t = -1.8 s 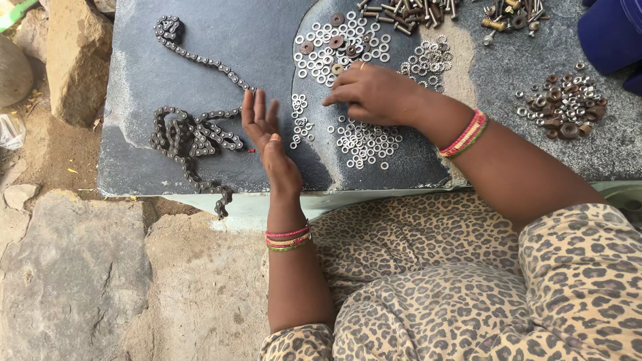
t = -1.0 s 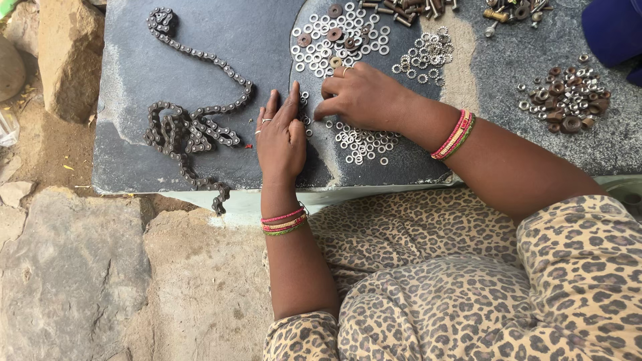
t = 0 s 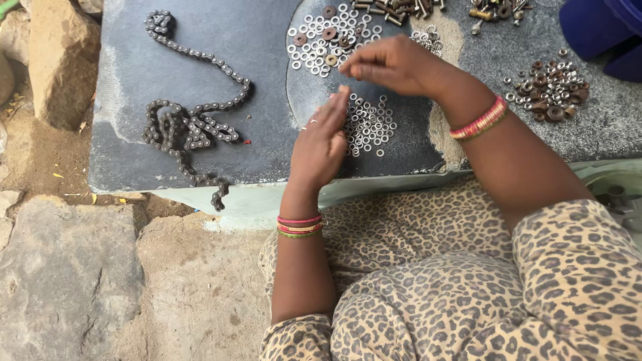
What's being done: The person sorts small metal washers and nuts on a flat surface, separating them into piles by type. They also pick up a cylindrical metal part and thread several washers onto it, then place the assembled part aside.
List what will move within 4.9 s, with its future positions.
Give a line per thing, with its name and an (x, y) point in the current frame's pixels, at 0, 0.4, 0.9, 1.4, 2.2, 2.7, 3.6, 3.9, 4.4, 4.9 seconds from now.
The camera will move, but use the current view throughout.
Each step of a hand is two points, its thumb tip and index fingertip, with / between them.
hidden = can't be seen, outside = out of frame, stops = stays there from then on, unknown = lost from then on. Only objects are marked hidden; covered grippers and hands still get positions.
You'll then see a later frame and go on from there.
pile of small silver washers: (368, 125) (350, 128) (318, 137) (303, 124) (304, 125) (303, 125) (297, 124) (301, 129) (295, 131) (289, 135)
left hand: (336, 138)/(344, 90) (328, 150)/(289, 107) (351, 165)/(276, 111) (334, 161)/(262, 115) (342, 154)/(267, 110) (328, 137)/(269, 108) (308, 130)/(270, 110) (332, 155)/(271, 115) (327, 152)/(268, 113) (316, 141)/(259, 111)
right hand: (355, 77)/(346, 67) (369, 174)/(339, 105) (313, 147)/(290, 112) (298, 90)/(277, 73) (298, 68)/(280, 60) (303, 60)/(281, 60) (296, 66)/(269, 76) (313, 129)/(289, 92) (314, 139)/(297, 112) (292, 137)/(275, 121)

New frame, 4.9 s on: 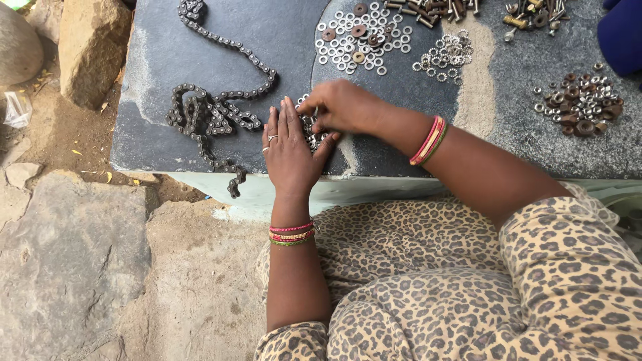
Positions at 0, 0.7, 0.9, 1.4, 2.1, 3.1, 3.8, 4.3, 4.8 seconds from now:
pile of small silver washers: (312, 125) (310, 121) (310, 122) (308, 114) (300, 129) (291, 134) (292, 138) (310, 131) (310, 131)
left hand: (339, 134)/(284, 99) (334, 131)/(286, 100) (331, 129)/(288, 100) (321, 123)/(291, 98) (339, 159)/(270, 104) (258, 160)/(234, 90) (216, 155)/(203, 101) (266, 143)/(242, 89) (407, 122)/(393, 92)
right hand: (314, 128)/(299, 110) (325, 119)/(323, 111) (314, 125)/(310, 117) (317, 116)/(301, 100) (320, 142)/(305, 86) (299, 168)/(289, 97) (281, 140)/(274, 102) (313, 93)/(310, 58) (398, 18)/outside

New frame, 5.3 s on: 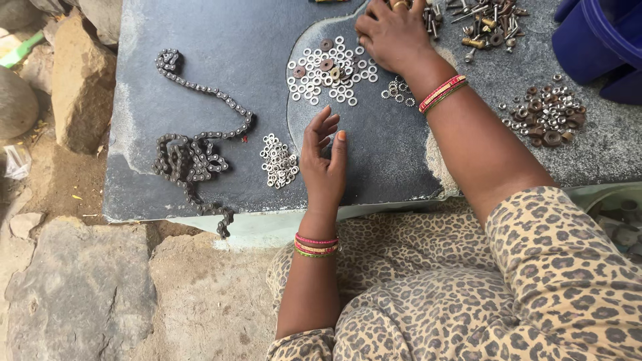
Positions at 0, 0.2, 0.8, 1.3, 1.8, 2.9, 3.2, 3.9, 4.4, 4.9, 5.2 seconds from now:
pile of large silver washers: (330, 71) (330, 71) (330, 71) (319, 72) (309, 76) (331, 156) (344, 150) (330, 163) (334, 156) stops
metal bolt: hidden hidden hidden hidden (266, 158) hidden hidden hidden (307, 137) (318, 138) (318, 137)
brass washer: (335, 73) (335, 73) hidden hidden hidden hidden (324, 119) hidden hidden hidden hidden
left hand: (342, 133)/(327, 110) (332, 133)/(319, 113) (265, 156)/(273, 129) (247, 173)/(260, 146) (254, 168)/(267, 142) (254, 184)/(270, 159) (252, 182)/(271, 171) (265, 171)/(275, 166) (306, 140)/(306, 135) (316, 143)/(311, 134) (316, 141)/(314, 133)
right hand: (364, 37)/(364, 34) (361, 33)/(361, 30) (303, 95)/(308, 55) (321, 94)/(332, 43) (293, 108)/(304, 44) (294, 123)/(295, 80) (291, 110)/(276, 81) (333, 170)/(325, 157) (345, 144)/(341, 135) (326, 133)/(321, 130) (320, 136)/(313, 125)

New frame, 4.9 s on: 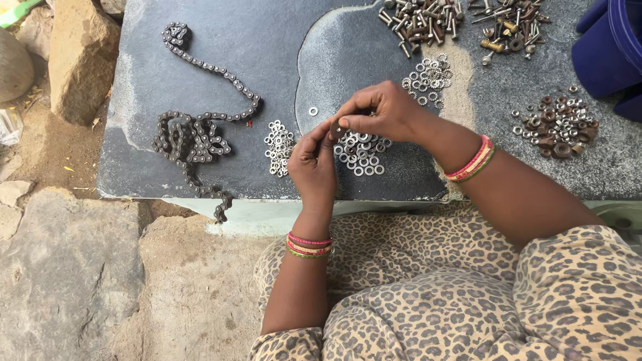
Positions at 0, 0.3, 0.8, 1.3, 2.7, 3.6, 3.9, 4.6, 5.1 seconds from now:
metal bolt: (334, 127) (334, 126) (332, 126) (325, 122) (325, 123) (336, 128) (335, 126) (330, 123) (316, 123)
rusty brown washer: (338, 128) (332, 127) (331, 125) (327, 121) (329, 123) hidden hidden hidden hidden
brass washer: hidden hidden (363, 117) hidden (398, 123) (341, 124) (337, 123) (325, 122) (317, 121)
left hand: (332, 132)/(328, 122) (332, 131)/(330, 121) (327, 131)/(326, 121) (326, 128)/(322, 116) (324, 128)/(323, 114) (336, 128)/(333, 116) (334, 128)/(331, 116) (333, 128)/(329, 114) (320, 131)/(312, 116)
right hand: (345, 122)/(339, 120) (338, 124)/(332, 113) (351, 108)/(346, 97) (370, 118)/(365, 104) (404, 122)/(393, 116) (348, 121)/(339, 114) (347, 128)/(342, 118) (339, 133)/(320, 103) (351, 145)/(346, 138)

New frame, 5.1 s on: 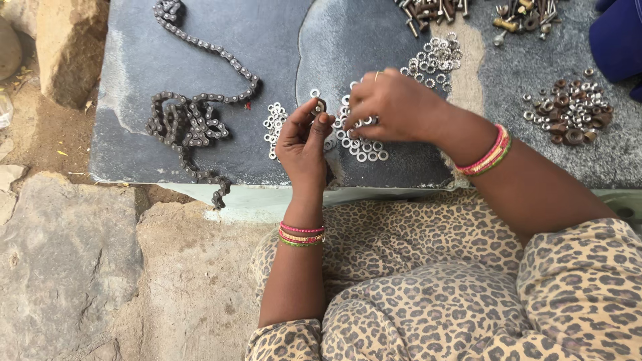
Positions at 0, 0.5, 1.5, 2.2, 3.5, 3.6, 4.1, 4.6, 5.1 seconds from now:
metal bolt: (318, 108) (331, 110) (343, 116) (348, 118) (337, 109) (341, 109) (343, 107) (334, 106) (331, 106)
dull metal washer: (353, 133) (333, 109) (345, 115) (350, 117) (336, 110) (340, 111) hidden hidden hidden
grey metal washer: hidden hidden hidden hidden hidden (354, 102) (341, 108) (334, 107) (331, 107)
left hand: (322, 117)/(314, 102) (337, 119)/(326, 99) (347, 123)/(340, 102) (352, 125)/(345, 107) (343, 120)/(329, 98) (345, 122)/(333, 99) (345, 120)/(332, 96) (338, 119)/(322, 96) (335, 118)/(320, 96)
right hand: (354, 132)/(349, 125) (346, 118)/(346, 108) (357, 119)/(342, 109) (361, 117)/(347, 108) (369, 119)/(363, 98) (362, 116)/(354, 93) (353, 122)/(336, 98) (377, 134)/(381, 112) (377, 122)/(376, 110)

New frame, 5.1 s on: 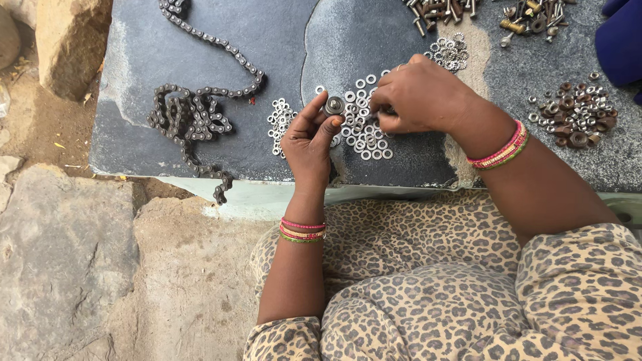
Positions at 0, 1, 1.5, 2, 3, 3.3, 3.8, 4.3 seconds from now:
wide rusty brown washer: hidden hidden hidden hidden hidden (352, 100) (344, 107) (339, 106)
right hand: (381, 121)/(380, 110) (358, 113)/(356, 106) (372, 117)/(352, 104) (358, 119)/(354, 100) (368, 104)/(364, 94) (361, 99)/(355, 87) (352, 105)/(346, 97) (400, 96)/(393, 88)

